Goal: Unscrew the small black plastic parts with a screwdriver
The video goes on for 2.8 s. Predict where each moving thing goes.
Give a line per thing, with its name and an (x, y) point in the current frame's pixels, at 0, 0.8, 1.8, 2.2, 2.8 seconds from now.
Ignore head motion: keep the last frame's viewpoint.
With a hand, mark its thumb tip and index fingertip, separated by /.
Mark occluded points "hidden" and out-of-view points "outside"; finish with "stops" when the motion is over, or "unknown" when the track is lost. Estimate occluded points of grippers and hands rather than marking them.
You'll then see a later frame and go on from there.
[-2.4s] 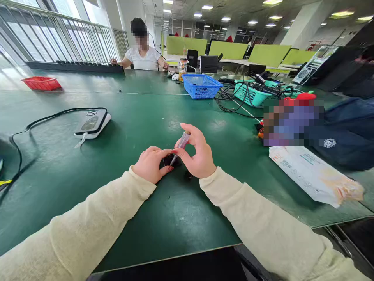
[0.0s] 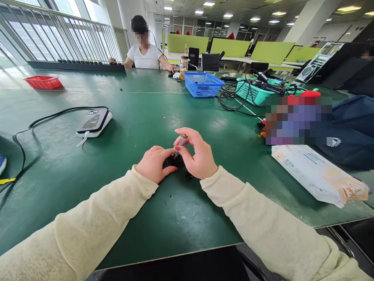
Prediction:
small clear-handled screwdriver: (181, 144) (180, 143) (194, 136) stops
black plastic housing: (174, 161) (173, 158) (175, 161) (172, 161) (62, 170)
left hand: (175, 167)/(176, 156) (175, 163)/(177, 154) (178, 166)/(177, 152) (173, 164)/(176, 159) (65, 168)/(65, 161)
right hand: (180, 144)/(174, 132) (178, 145)/(171, 133) (191, 136)/(193, 118) (189, 135)/(190, 118) (190, 135)/(190, 118)

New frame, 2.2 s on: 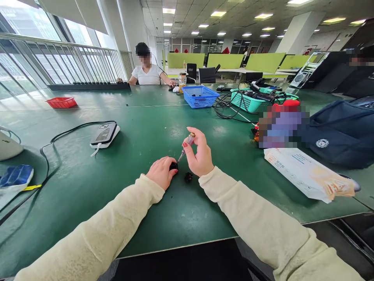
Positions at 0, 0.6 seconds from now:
black plastic housing: (173, 166) (78, 177)
left hand: (174, 169)/(176, 164) (81, 175)/(81, 170)

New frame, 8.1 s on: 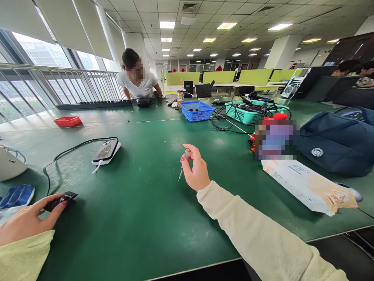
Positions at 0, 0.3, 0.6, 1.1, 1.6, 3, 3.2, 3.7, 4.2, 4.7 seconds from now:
small clear-handled screwdriver: (185, 159) (185, 159) (185, 159) (182, 160) (199, 155) (182, 163) (185, 159) (190, 154) (175, 171) (187, 158)
black plastic housing: hidden hidden hidden (118, 188) (181, 181) (178, 181) (180, 182) (178, 180) (176, 182) (178, 180)
right hand: (183, 158)/(182, 146) (183, 158)/(181, 147) (183, 158)/(182, 147) (179, 160)/(177, 149) (196, 147)/(202, 142) (178, 164)/(174, 153) (180, 159)/(180, 147) (186, 150)/(189, 142) (173, 171)/(164, 164) (183, 155)/(185, 144)

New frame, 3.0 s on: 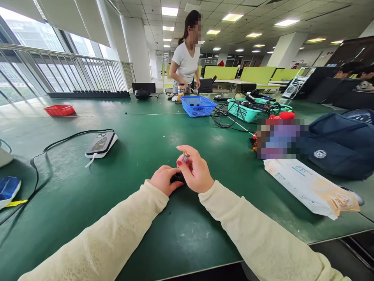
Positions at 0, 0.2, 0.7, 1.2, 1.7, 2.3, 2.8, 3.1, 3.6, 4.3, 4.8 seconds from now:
small clear-handled screwdriver: (185, 160) (189, 156) (194, 151) (177, 168) (191, 154) (193, 152) (194, 152) stops
right hand: (181, 161)/(177, 149) (183, 156)/(184, 143) (190, 147)/(192, 137) (175, 169)/(166, 161) (186, 152)/(188, 139) (189, 149)/(192, 138) (189, 149)/(192, 138) (188, 149)/(191, 138) (188, 150)/(191, 137) (194, 148)/(198, 137) (192, 150)/(194, 138)

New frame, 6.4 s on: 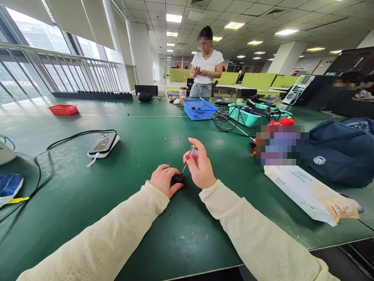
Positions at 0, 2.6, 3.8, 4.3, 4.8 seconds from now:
small clear-handled screwdriver: (190, 155) (194, 154) (185, 162) (191, 155) (188, 159)
right hand: (187, 155)/(187, 141) (191, 153)/(192, 139) (180, 164)/(175, 154) (187, 154)/(188, 143) (185, 160)/(184, 148)

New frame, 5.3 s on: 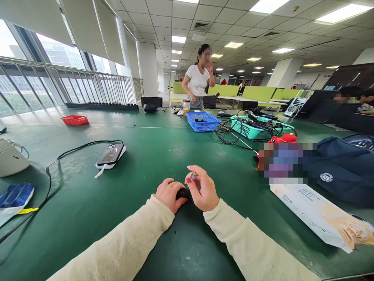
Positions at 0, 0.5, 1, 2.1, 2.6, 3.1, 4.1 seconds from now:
small clear-handled screwdriver: (192, 178) (193, 179) (194, 179) (194, 180) (196, 179) (194, 183) (185, 187)
right hand: (189, 179)/(186, 168) (188, 180)/(186, 169) (190, 179)/(187, 169) (192, 180)/(187, 170) (191, 179)/(188, 169) (192, 182)/(187, 172) (187, 186)/(178, 179)

